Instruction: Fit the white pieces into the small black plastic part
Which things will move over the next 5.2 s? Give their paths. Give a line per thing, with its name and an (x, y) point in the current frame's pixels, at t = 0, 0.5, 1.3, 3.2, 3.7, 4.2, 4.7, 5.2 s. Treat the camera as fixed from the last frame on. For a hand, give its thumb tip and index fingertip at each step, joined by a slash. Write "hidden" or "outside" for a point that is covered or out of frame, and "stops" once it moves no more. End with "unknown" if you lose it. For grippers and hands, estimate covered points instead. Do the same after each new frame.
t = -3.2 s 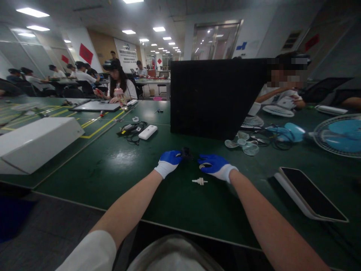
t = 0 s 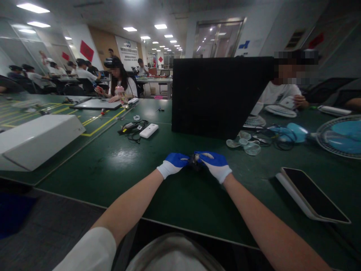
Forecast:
small black plastic housing: (194, 162) (193, 161) (194, 160) (131, 153) (140, 153) (147, 150) (195, 155) (203, 156)
white plastic gear shaft: (197, 157) (198, 155) (198, 155) (136, 158) (142, 164) (149, 162) (172, 165) (205, 170)
left hand: (187, 161)/(189, 162) (188, 159)/(189, 159) (189, 160)/(189, 160) (126, 151)/(130, 147) (146, 155)/(141, 142) (154, 151)/(152, 145) (201, 157)/(198, 153) (210, 158)/(205, 149)
right hand: (199, 157)/(198, 154) (231, 141)/(215, 146) (238, 140)/(218, 146) stops

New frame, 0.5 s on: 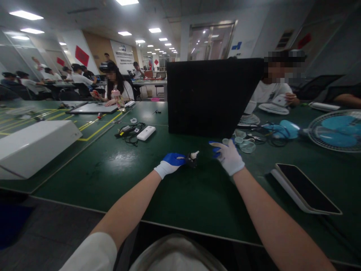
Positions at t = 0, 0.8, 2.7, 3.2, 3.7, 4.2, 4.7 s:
small black plastic housing: (191, 161) (191, 161) (128, 157) (138, 156) (144, 153) (192, 155) (200, 156)
white plastic gear shaft: (194, 155) (194, 155) (133, 161) (140, 166) (146, 164) (170, 166) (202, 170)
left hand: (185, 160)/(187, 160) (186, 161)/(187, 161) (123, 154)/(127, 150) (143, 157)/(139, 145) (152, 153)/(149, 147) (197, 157)/(195, 153) (206, 158)/(201, 149)

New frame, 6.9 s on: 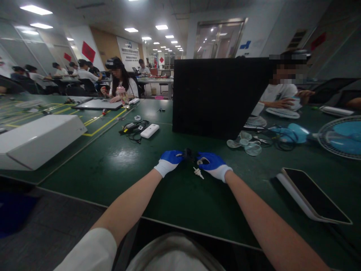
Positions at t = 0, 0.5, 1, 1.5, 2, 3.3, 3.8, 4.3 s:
small black plastic housing: (188, 156) (190, 160) (191, 160) (189, 155) (189, 158) (193, 164) stops
white plastic gear shaft: (199, 173) (199, 173) (199, 173) (196, 177) (201, 166) (199, 160) stops
left hand: (182, 156)/(184, 156) (185, 160)/(187, 160) (186, 161)/(188, 162) (182, 156)/(184, 155) (183, 157)/(185, 158) (187, 163)/(188, 164) stops
right hand: (200, 164)/(197, 160) (195, 159)/(192, 158) (196, 158)/(201, 150) (196, 175)/(197, 167) (202, 169)/(199, 168) (197, 158)/(196, 157) unknown

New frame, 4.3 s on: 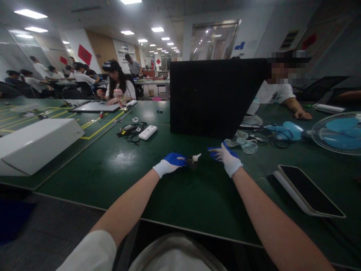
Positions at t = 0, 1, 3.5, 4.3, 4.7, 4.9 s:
small black plastic housing: (191, 163) (164, 155) (170, 149) (192, 151) (179, 154) (190, 158)
white plastic gear shaft: (196, 157) (168, 148) hidden (202, 159) stops
left hand: (185, 162)/(187, 163) (162, 155)/(163, 153) (176, 151)/(172, 145) (199, 151)/(195, 144) (176, 146)/(178, 146) (182, 149)/(187, 151)

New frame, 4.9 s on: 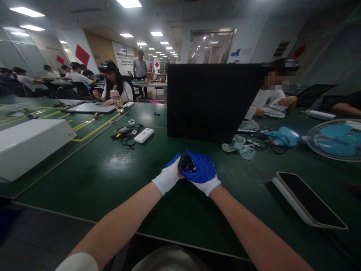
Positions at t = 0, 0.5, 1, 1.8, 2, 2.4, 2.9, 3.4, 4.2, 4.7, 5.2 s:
small black plastic housing: (186, 163) (183, 162) (177, 157) (182, 168) (182, 166) (184, 169) stops
white plastic gear shaft: (199, 168) (199, 168) hidden hidden hidden (198, 163) (193, 164) (188, 164) stops
left hand: (178, 154)/(183, 155) (173, 161)/(176, 161) (168, 158)/(171, 159) (177, 168)/(180, 170) (178, 168)/(180, 169) (177, 169)/(179, 170) (177, 169)/(178, 169) (177, 170)/(177, 172) stops
right hand: (183, 170)/(186, 150) (186, 169)/(189, 149) (184, 170)/(186, 167) (187, 170)/(186, 173) (190, 168)/(187, 169) (205, 162)/(196, 155) (201, 161)/(197, 158) (191, 162)/(189, 160) (190, 163)/(189, 167) (219, 148)/(204, 156) (244, 148)/(215, 150)

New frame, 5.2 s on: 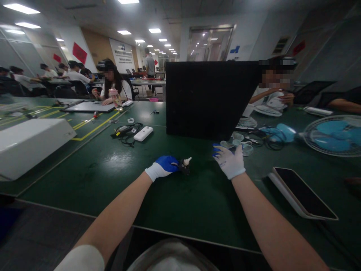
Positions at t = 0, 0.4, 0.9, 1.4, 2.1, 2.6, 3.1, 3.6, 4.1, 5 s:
small black plastic housing: (183, 166) (184, 166) (183, 166) (156, 159) (127, 156) (126, 156) (133, 162) (145, 156) (193, 163) (186, 152)
white plastic gear shaft: (187, 161) (187, 161) (186, 160) (159, 153) (129, 150) (132, 156) (147, 160) (152, 160) hidden hidden
left hand: (179, 167)/(179, 169) (179, 167)/(178, 169) (178, 167)/(178, 168) (150, 159)/(153, 158) (123, 157)/(123, 155) (121, 156)/(124, 153) (130, 152)/(129, 145) (151, 155)/(149, 147) (200, 169)/(198, 163) (182, 147)/(186, 144)
right hand: (241, 145)/(214, 146) (233, 144)/(209, 146) (233, 144)/(212, 147) (233, 144)/(214, 145) (233, 143)/(215, 145) (229, 144)/(214, 146) (229, 143)/(212, 146) (227, 143)/(211, 146) (221, 144)/(208, 148) (194, 161)/(195, 148)

